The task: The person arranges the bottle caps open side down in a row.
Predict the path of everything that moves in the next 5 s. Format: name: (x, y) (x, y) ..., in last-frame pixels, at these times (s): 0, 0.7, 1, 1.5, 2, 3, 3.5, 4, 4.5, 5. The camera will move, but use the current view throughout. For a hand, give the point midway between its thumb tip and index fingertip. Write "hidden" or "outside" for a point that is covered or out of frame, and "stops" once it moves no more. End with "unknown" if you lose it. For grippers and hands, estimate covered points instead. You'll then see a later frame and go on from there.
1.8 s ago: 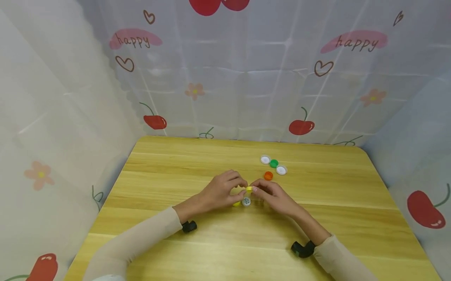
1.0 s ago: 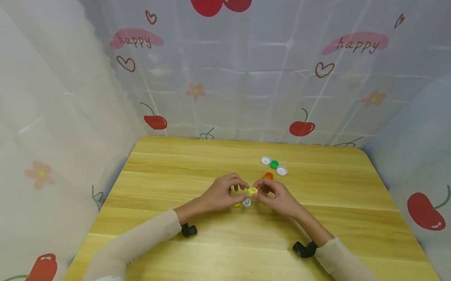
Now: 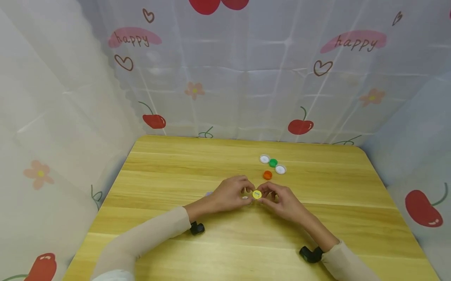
orange bottle cap: (267, 175) (267, 175) (267, 175) (267, 175) (268, 174) (264, 191) (262, 193) (260, 193) (258, 192) (262, 190)
left hand: (256, 196) (258, 202) (259, 201) (267, 179) (268, 176) (263, 193) (258, 192) (255, 193) (257, 193) (260, 193)
right hand: (259, 197) (261, 202) (263, 201) (273, 179) (270, 176) (266, 194) (264, 197) (262, 195) (263, 193) (265, 192)

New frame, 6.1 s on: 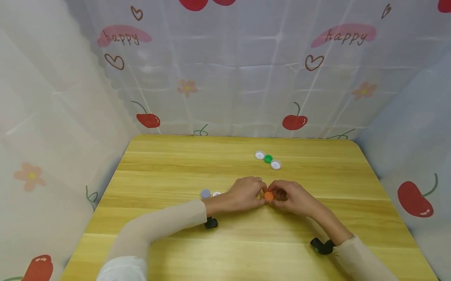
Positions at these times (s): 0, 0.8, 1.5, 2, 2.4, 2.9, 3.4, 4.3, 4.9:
green bottle cap: (268, 158) (268, 158) (269, 158) (269, 158) (268, 162) (262, 182) (258, 185) stops
left hand: (268, 197) (270, 185) (268, 156) (270, 158) (269, 163) (261, 182) (254, 184) stops
right hand: (271, 198) (275, 184) (272, 159) (272, 160) (271, 165) (265, 184) (261, 188) stops

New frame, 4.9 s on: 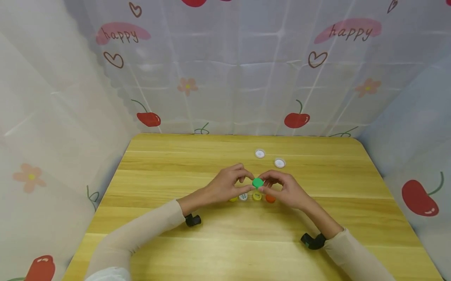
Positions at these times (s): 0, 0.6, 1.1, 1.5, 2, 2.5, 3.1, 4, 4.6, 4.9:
green bottle cap: (258, 183) (274, 191) (288, 195) (287, 197) stops
white bottle cap: (280, 163) (280, 163) (280, 163) (280, 163) (280, 163) (280, 163) (281, 163) (270, 181) (264, 180) (260, 175)
left hand: (256, 185) (273, 192) (286, 197) (284, 199) (279, 175) (277, 164) (279, 164) (263, 179) (259, 179) (255, 177)
right hand: (261, 185) (277, 194) (289, 198) (288, 199) (291, 180) (283, 164) (284, 165) (272, 183) (268, 183) (270, 179)

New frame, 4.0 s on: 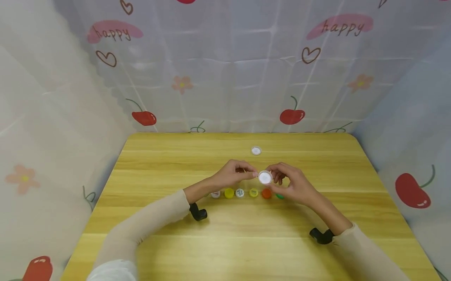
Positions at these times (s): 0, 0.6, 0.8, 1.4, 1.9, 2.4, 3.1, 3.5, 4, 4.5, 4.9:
white bottle cap: (265, 177) (259, 177) (255, 172) (255, 179) (255, 177) (269, 183) (297, 189) stops
left hand: (259, 176) (255, 176) (251, 174) (252, 179) (254, 179) (265, 185) (297, 190) (294, 193) (287, 186) (255, 151) (257, 151)
right hand: (268, 180) (264, 180) (265, 176) (261, 179) (260, 180) (270, 186) (299, 193) (298, 194) (296, 187) (266, 159) (260, 151)

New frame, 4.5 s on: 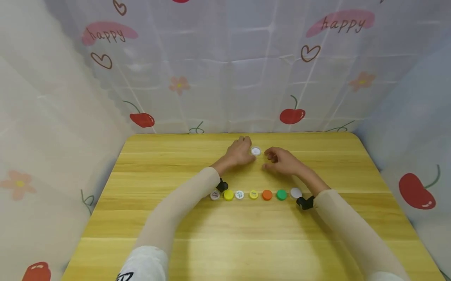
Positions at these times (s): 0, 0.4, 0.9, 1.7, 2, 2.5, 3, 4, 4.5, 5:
white bottle cap: (256, 151) (256, 150) (255, 155) (257, 186) (256, 185) (249, 181) (245, 177) (252, 181) (266, 190) (301, 193)
left hand: (255, 151) (257, 152) (257, 156) (256, 187) (251, 184) (246, 181) (242, 177) (251, 183) (265, 191) (301, 193)
right hand: (266, 160) (259, 152) (259, 156) (262, 186) (261, 187) (258, 183) (254, 178) (257, 183) (269, 192) (304, 195)

